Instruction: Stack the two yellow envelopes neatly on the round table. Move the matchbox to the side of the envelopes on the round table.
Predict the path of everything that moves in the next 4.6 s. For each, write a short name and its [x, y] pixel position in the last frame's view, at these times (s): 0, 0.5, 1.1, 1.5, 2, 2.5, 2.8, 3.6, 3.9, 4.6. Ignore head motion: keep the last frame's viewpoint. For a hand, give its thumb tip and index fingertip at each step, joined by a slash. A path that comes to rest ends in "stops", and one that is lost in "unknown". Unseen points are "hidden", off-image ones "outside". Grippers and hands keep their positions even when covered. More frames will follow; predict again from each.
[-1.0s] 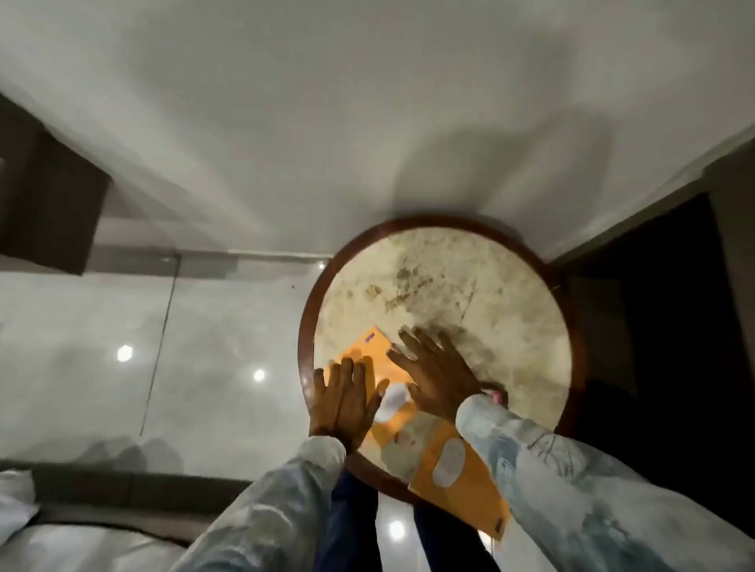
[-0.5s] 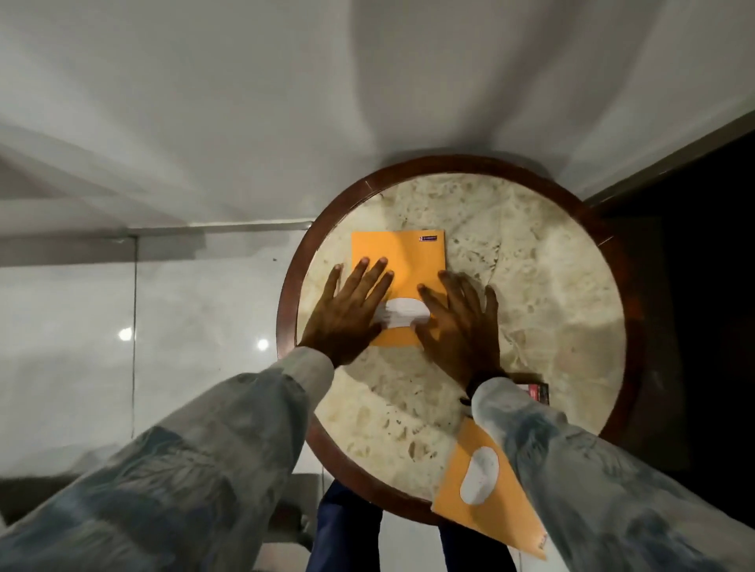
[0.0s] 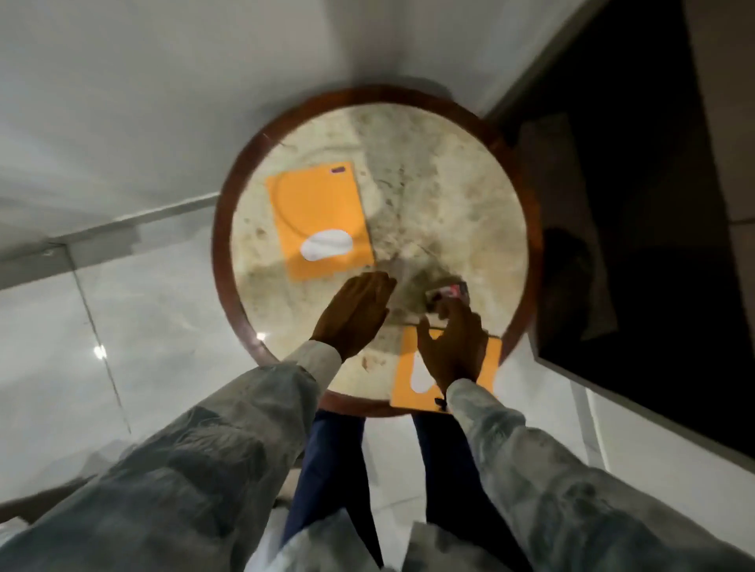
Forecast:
yellow envelope with white label: [321, 221] [321, 221] [321, 221] [326, 206] [333, 184] hidden hidden hidden hidden hidden
yellow envelope with white label: [445, 369] [444, 373] [334, 229] [325, 222] [343, 199] [340, 214] stops
red and black matchbox: [447, 296] [447, 296] [447, 296] [447, 296] [447, 296] hidden hidden [429, 242] [419, 219] [421, 209]
left hand: [379, 310]/[386, 281] [435, 373]/[439, 328] [334, 249]/[289, 230] [306, 220]/[285, 217] [304, 211]/[286, 197] [322, 221]/[294, 214] [325, 225]/[290, 205] [366, 223]/[341, 187] stops
right hand: [423, 324]/[436, 316] [466, 398]/[473, 407] [370, 212]/[373, 203] [339, 205]/[351, 205] [348, 203]/[377, 183] [347, 190]/[367, 183] [353, 192]/[385, 174] [422, 253]/[445, 225] [426, 227]/[422, 190] [414, 224]/[436, 216]

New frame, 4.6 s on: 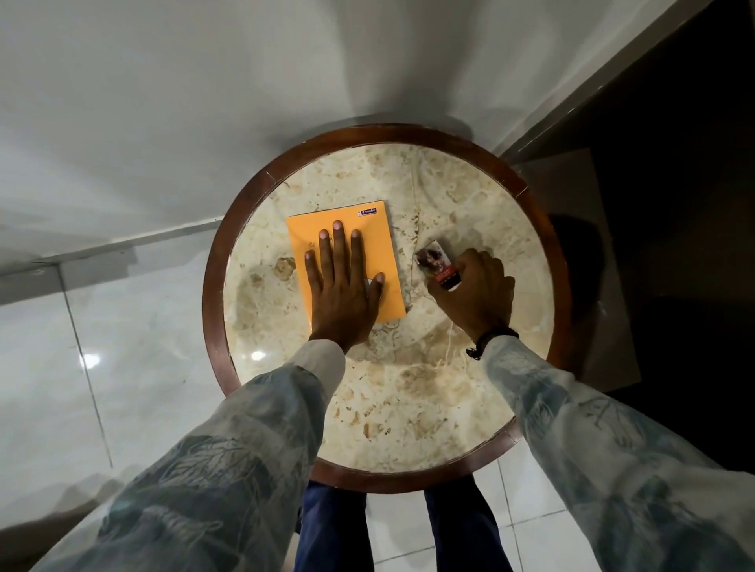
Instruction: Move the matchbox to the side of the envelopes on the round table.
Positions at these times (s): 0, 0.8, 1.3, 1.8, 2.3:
left hand: [379, 275]/[349, 235] [385, 257]/[356, 207] unknown
right hand: [430, 280]/[455, 272] [572, 216]/[578, 201] unknown

